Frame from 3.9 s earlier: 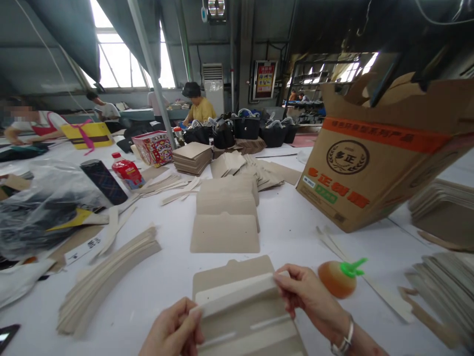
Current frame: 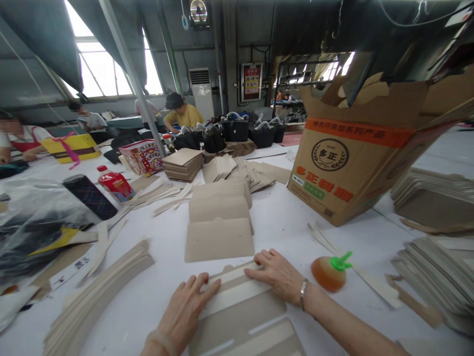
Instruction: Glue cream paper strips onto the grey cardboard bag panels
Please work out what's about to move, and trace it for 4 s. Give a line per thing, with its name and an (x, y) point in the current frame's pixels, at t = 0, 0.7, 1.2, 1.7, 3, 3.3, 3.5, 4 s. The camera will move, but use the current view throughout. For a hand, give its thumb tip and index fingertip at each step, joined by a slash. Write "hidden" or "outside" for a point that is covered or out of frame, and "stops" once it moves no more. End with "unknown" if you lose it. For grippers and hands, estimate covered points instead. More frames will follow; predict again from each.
grey panel with cream strips: (258, 343) (258, 343) outside (242, 325) outside outside outside outside
right hand: (262, 276)/(245, 274) (303, 350)/(294, 324) outside/(292, 339) (275, 293)/(266, 274) (294, 355)/(286, 341) (266, 271)/(263, 259) (254, 250)/(253, 242) (287, 343)/(284, 320)

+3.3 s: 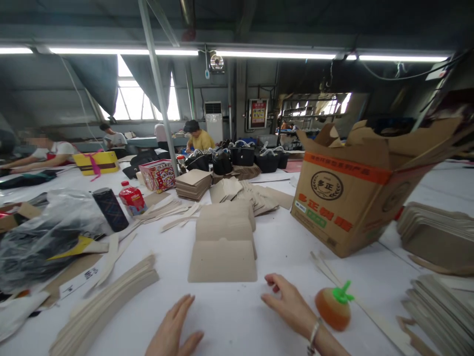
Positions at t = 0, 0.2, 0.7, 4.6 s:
left hand: (194, 318)/(190, 291) (195, 286)/(185, 268) outside unknown
right hand: (268, 298)/(266, 285) (256, 275)/(256, 266) outside/(286, 355) (235, 277)/(236, 266)

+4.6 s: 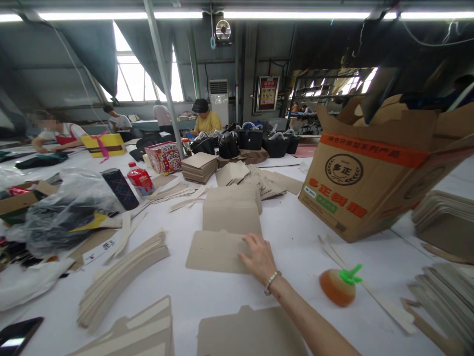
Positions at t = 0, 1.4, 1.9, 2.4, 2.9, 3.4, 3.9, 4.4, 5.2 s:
plain grey cardboard panel: (248, 336) (252, 348) outside stops
plain grey cardboard panel: (221, 252) (240, 284) stops
amber glue bottle with green nozzle: (338, 287) (338, 287) (338, 287) (337, 285) (403, 352) outside outside outside outside
right hand: (242, 254)/(243, 245) (298, 326)/(291, 318) (334, 344)/(331, 334) (327, 291)/(338, 275) (414, 352)/(387, 311) outside/(385, 352) outside/(384, 344) outside/(379, 350) outside/(361, 350)

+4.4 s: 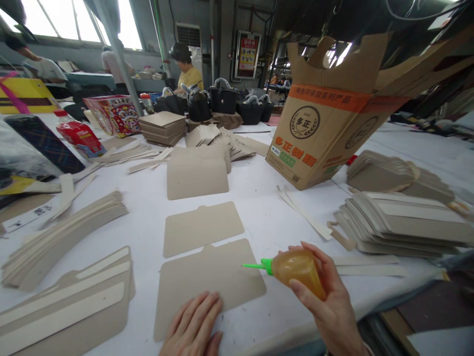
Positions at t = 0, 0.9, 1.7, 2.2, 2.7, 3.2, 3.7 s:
amber glue bottle with green nozzle: (296, 270) (283, 271) (279, 271) (281, 265) (283, 274) (254, 259) (211, 281)
right hand: (293, 279)/(305, 247) (278, 278)/(293, 249) (272, 279)/(283, 248) (273, 272)/(285, 245) (274, 282)/(286, 251) (259, 252)/(257, 240) (208, 287)/(223, 251)

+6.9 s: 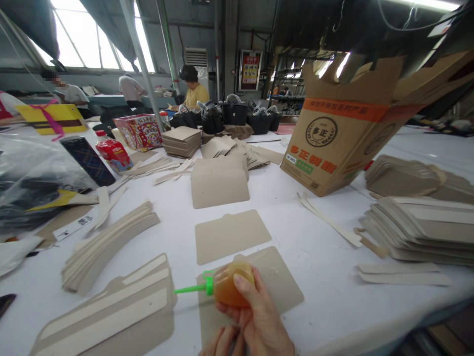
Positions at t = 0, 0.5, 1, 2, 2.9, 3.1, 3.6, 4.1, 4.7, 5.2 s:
amber glue bottle with green nozzle: (232, 284) (301, 238) (296, 234) (289, 228) (283, 227) (280, 221) (239, 230) (239, 230) (240, 224) (278, 218)
right hand: (240, 275)/(238, 265) (306, 232)/(304, 228) unknown

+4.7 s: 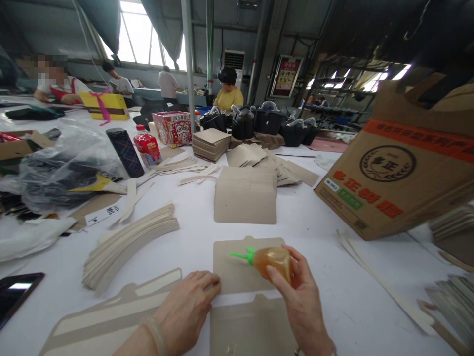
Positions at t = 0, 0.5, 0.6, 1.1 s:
amber glue bottle with green nozzle: (272, 264) (319, 266) (317, 264) (300, 263)
right hand: (272, 265)/(282, 248) (324, 262)/(331, 260) (321, 259)/(329, 258) (300, 257)/(312, 254)

